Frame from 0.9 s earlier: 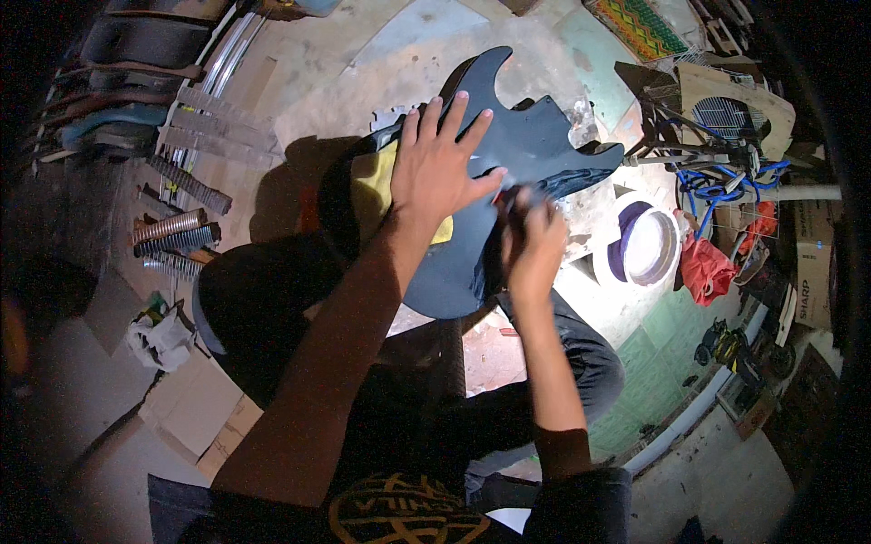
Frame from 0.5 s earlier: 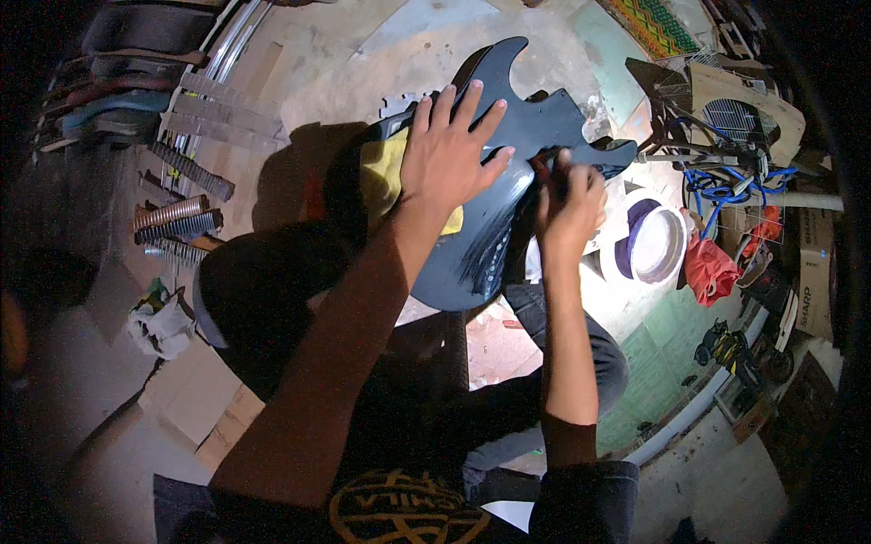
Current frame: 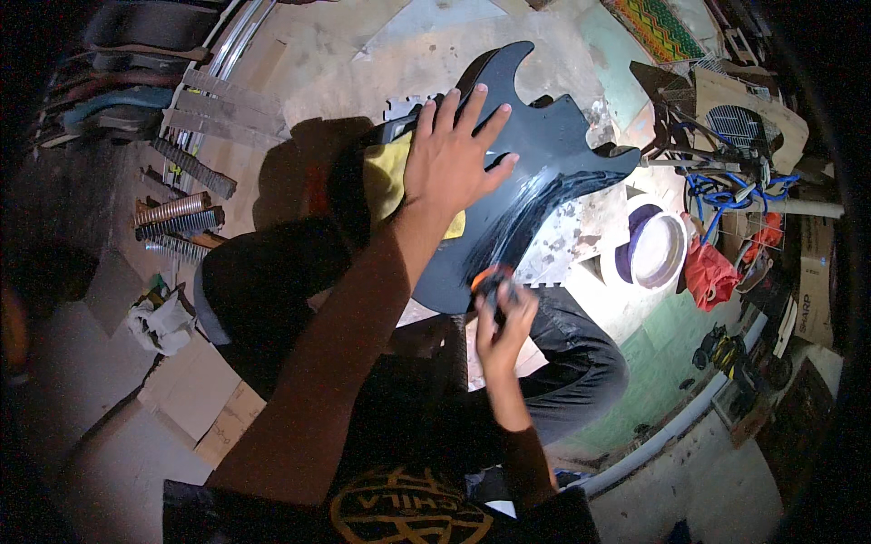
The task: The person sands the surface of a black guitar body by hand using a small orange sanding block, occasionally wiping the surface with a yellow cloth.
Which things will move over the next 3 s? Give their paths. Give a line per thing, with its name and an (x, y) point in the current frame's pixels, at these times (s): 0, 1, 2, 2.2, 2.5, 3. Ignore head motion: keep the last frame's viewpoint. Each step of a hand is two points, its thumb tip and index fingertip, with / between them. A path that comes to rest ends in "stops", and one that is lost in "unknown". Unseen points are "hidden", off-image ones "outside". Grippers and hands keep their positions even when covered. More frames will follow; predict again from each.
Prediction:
small orange sanding block: (491, 284) (530, 223) (528, 229) (496, 281) (517, 238) (493, 285)
right hand: (489, 290)/(509, 271) (513, 255)/(534, 237) (519, 250)/(541, 234) (497, 282)/(516, 267) (516, 255)/(536, 240) (490, 284)/(514, 266)

